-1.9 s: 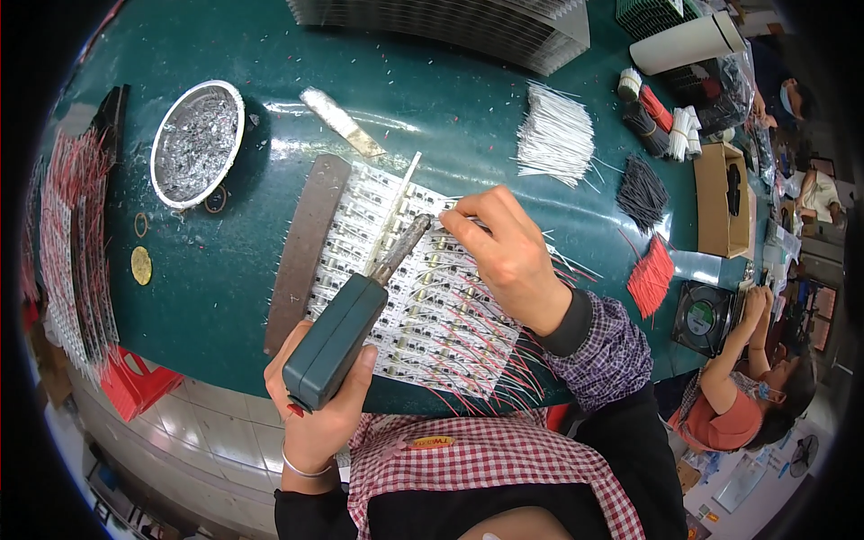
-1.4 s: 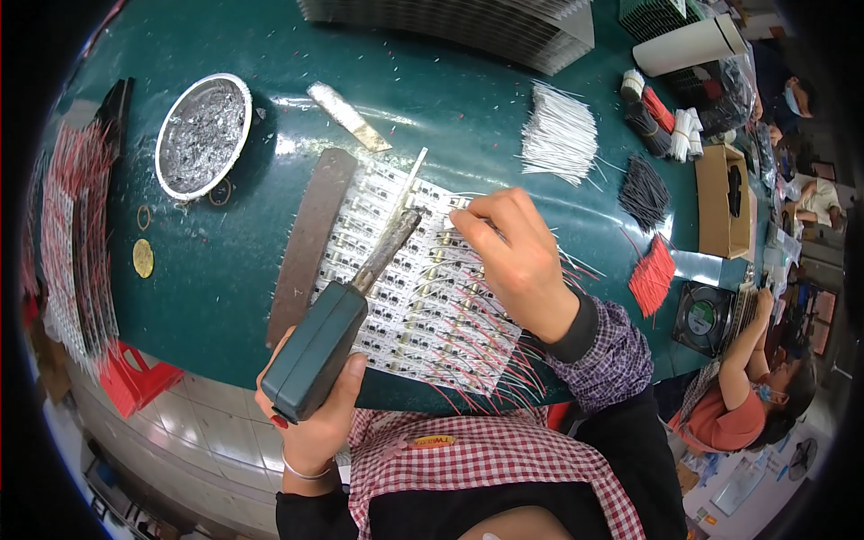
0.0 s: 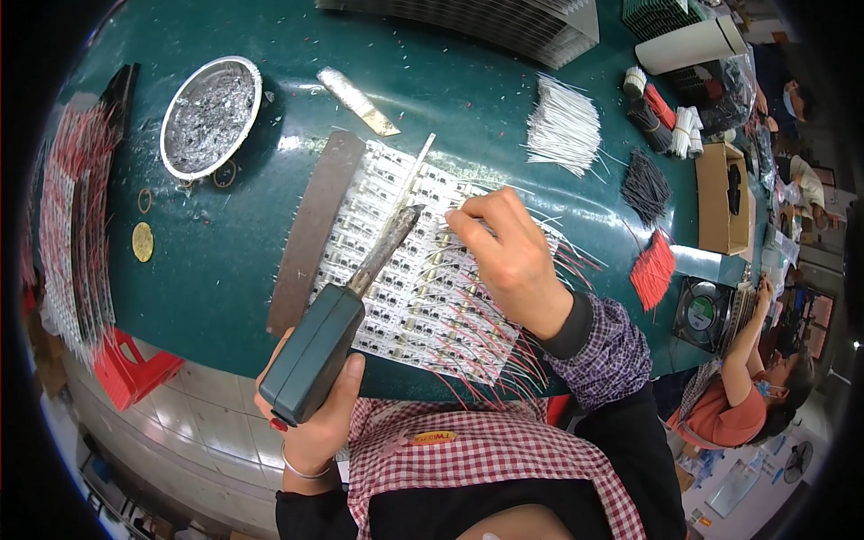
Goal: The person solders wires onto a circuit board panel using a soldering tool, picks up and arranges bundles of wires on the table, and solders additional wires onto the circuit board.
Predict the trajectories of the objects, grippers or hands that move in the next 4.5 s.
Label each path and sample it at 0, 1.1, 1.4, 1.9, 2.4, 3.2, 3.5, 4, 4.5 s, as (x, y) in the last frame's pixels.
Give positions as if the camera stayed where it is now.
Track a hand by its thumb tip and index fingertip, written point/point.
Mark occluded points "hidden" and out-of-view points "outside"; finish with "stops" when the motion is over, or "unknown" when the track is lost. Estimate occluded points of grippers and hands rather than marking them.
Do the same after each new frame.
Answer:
dark green soldering gun: (327, 333) (341, 340) (325, 347) (333, 354) (342, 356) (342, 356) (332, 358) stops
small bunch of white wires: (444, 217) (436, 232) (438, 230) (430, 246) stops
left hand: (353, 359)/(329, 338) (362, 365)/(344, 353) (350, 370)/(321, 342) (354, 375)/(336, 361) (359, 378)/(344, 364) (359, 377)/(346, 363) (356, 383)/(338, 368) stops
right hand: (472, 242)/(459, 218) (477, 256)/(448, 229) (476, 255)/(449, 231) (470, 266)/(441, 245) (470, 266)/(440, 245) (470, 265)/(440, 246) (461, 270)/(444, 248) (472, 264)/(442, 247) (470, 265)/(440, 246)

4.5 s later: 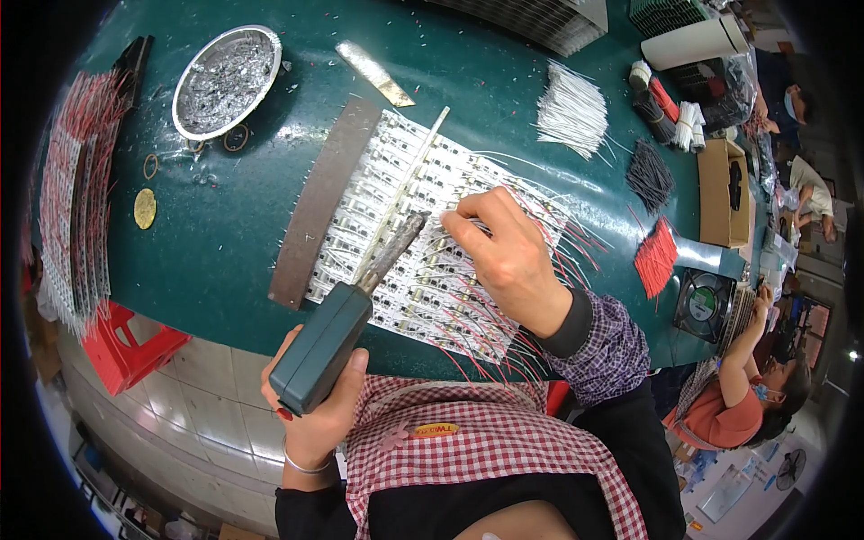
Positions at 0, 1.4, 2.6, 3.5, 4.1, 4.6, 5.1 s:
dark green soldering gun: (333, 331) (332, 328) (336, 323) (285, 322) (323, 341) (312, 340) (325, 344)
left hand: (359, 356)/(339, 338) (350, 354)/(327, 335) (361, 351)/(344, 336) (329, 372)/(299, 317) (351, 372)/(329, 338) (349, 370)/(321, 335) (350, 375)/(333, 347)

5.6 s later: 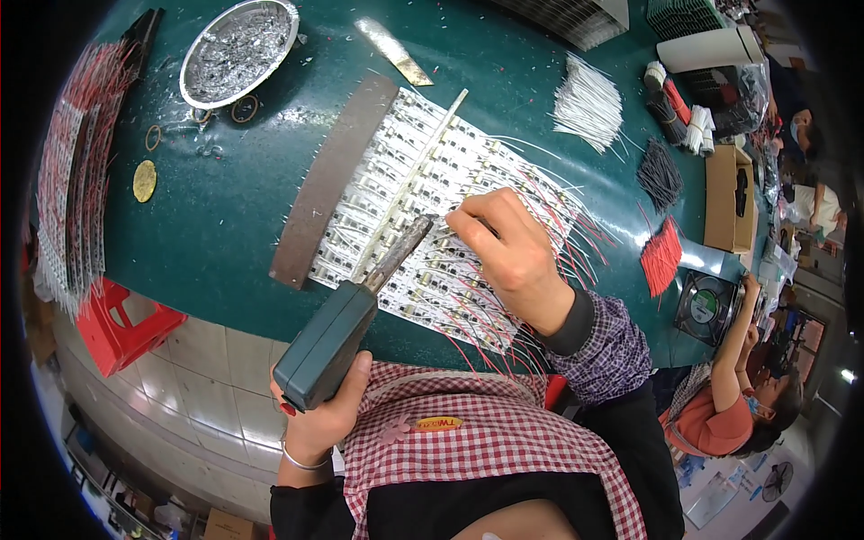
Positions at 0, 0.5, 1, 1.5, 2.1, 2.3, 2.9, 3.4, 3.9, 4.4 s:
dark green soldering gun: (339, 327) (330, 336) (327, 346) (335, 344) (339, 340) (323, 350) (326, 358) (336, 356) (325, 361) (324, 365)
small bunch of white wires: (444, 217) (444, 217) (438, 231) (433, 233) (432, 231) (432, 231) (432, 246) (428, 247) (430, 246) (424, 259)
left hand: (363, 359)/(349, 337) (356, 366)/(341, 343) (354, 378)/(331, 343) (359, 377)/(338, 343) (357, 371)/(345, 352) (353, 377)/(340, 360) (354, 378)/(338, 362) (357, 380)/(340, 358) (356, 391)/(336, 366) (350, 391)/(332, 367)
right hand: (473, 243)/(458, 218) (473, 242)/(458, 217) (472, 254)/(448, 235) (464, 256)/(449, 233) (463, 253)/(447, 232) (462, 253)/(446, 233) (461, 269)/(444, 250) (465, 264)/(437, 247) (459, 268)/(441, 247) (456, 275)/(433, 261)

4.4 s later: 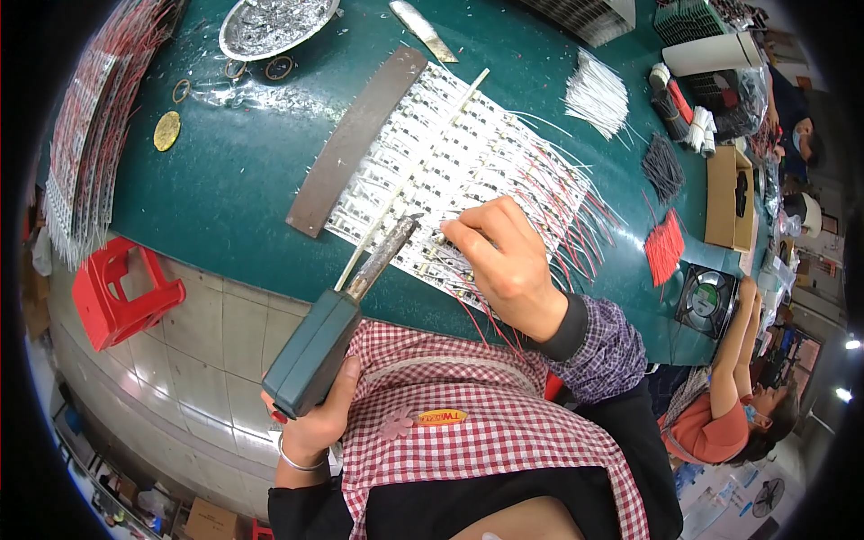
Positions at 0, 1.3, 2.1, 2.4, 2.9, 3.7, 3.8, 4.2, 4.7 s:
dark green soldering gun: (325, 335) (328, 345) (340, 342) (324, 348) (326, 352) (336, 354) (334, 354) (309, 359) (297, 349)
small bunch of white wires: (439, 225) (439, 230) (428, 237) (430, 236) (427, 250) (424, 253) (423, 253) hidden hidden
left hand: (351, 366)/(333, 338) (353, 366)/(337, 352) (359, 368)/(346, 352) (348, 373)/(333, 354) (350, 373)/(335, 362) (356, 378)/(342, 363) (353, 379)/(340, 362) (343, 382)/(320, 353) (327, 369)/(307, 345)
right hand: (469, 246)/(449, 226) (474, 254)/(450, 227) (458, 262)/(438, 238) (458, 261)/(438, 237) (459, 265)/(436, 251) (452, 272)/(436, 256) (453, 273)/(436, 256) (453, 269)/(430, 255) (474, 284)/(462, 274)

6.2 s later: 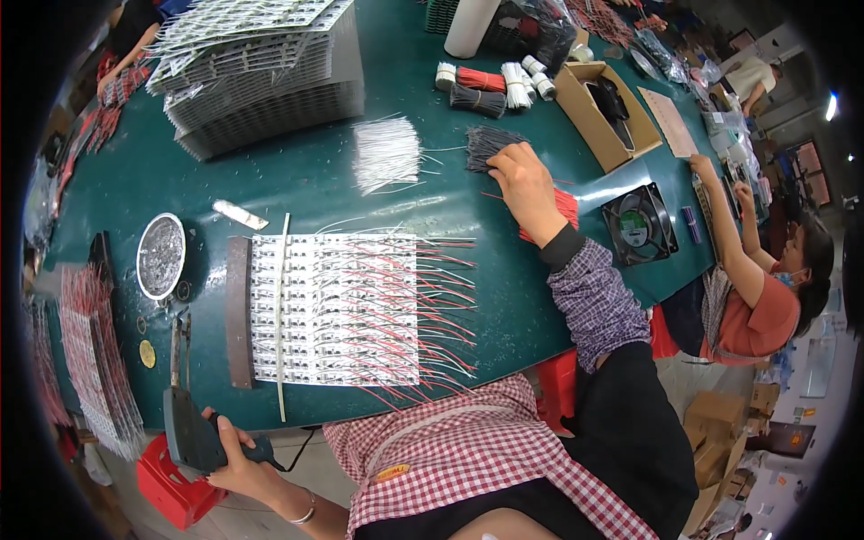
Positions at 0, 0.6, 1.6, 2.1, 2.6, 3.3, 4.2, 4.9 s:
dark green soldering gun: (192, 421) (195, 423) (203, 398) (203, 398) (197, 402) (203, 401) (267, 342) (273, 333)
small bunch of black wires: hidden hidden (485, 155) (489, 155) (476, 153) (438, 171) (323, 239) (323, 241)
left hand: (217, 416)/(203, 412) (222, 418)/(209, 414) (232, 403)/(216, 397) (231, 401)/(215, 396) (231, 405)/(212, 400) (236, 406)/(211, 395) (291, 368)/(264, 341) (292, 352)/(279, 347)
right hand: (495, 173)/(492, 165) (502, 165)/(491, 156) (499, 169)/(493, 163) (500, 159)/(493, 148) (492, 177)/(486, 170) (460, 203)/(459, 194) (351, 251)/(326, 242) (354, 252)/(325, 241)

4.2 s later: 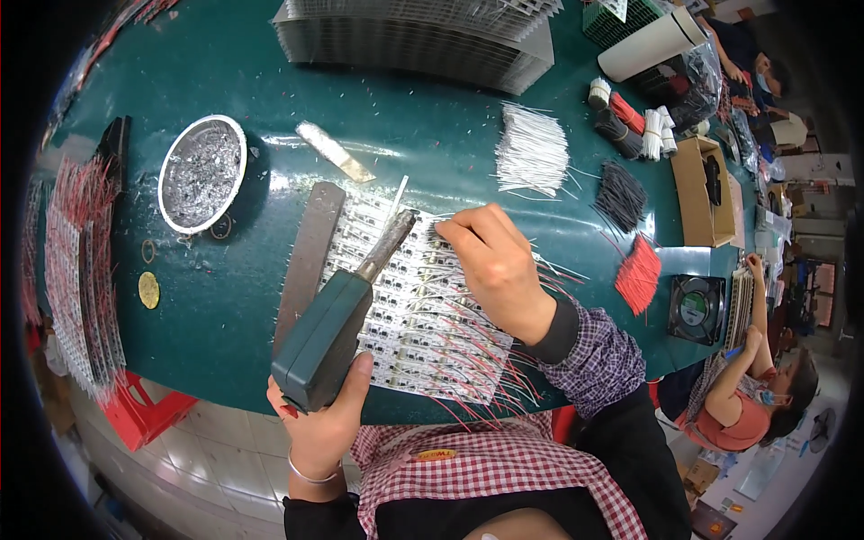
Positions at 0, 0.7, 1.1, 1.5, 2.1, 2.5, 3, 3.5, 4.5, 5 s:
dark green soldering gun: (335, 324) (349, 319) (331, 329) (329, 337) (344, 337) (335, 342) (326, 355) (341, 355) (330, 373) (345, 354)
small bunch of black wires: (437, 220) (436, 221) (435, 221) (435, 232) (429, 238) (429, 237) (427, 251) (424, 252) (423, 266) (422, 253)
left hand: (360, 362)/(332, 323) (373, 349)/(355, 338) (353, 362)/(330, 334) (350, 368)/(325, 339) (366, 365)/(350, 356) (360, 372)/(343, 360) (354, 380)/(335, 367) (362, 382)/(347, 371) (356, 398)/(337, 385) (364, 380)/(348, 371)
right hand: (463, 244)/(444, 226) (465, 246)/(441, 225) (467, 246)/(443, 225) (461, 257)/(446, 233) (455, 264)/(440, 240) (455, 264)/(440, 240) (456, 277)/(438, 252) (454, 279)/(436, 255) (451, 293)/(433, 271) (450, 281)/(432, 254)

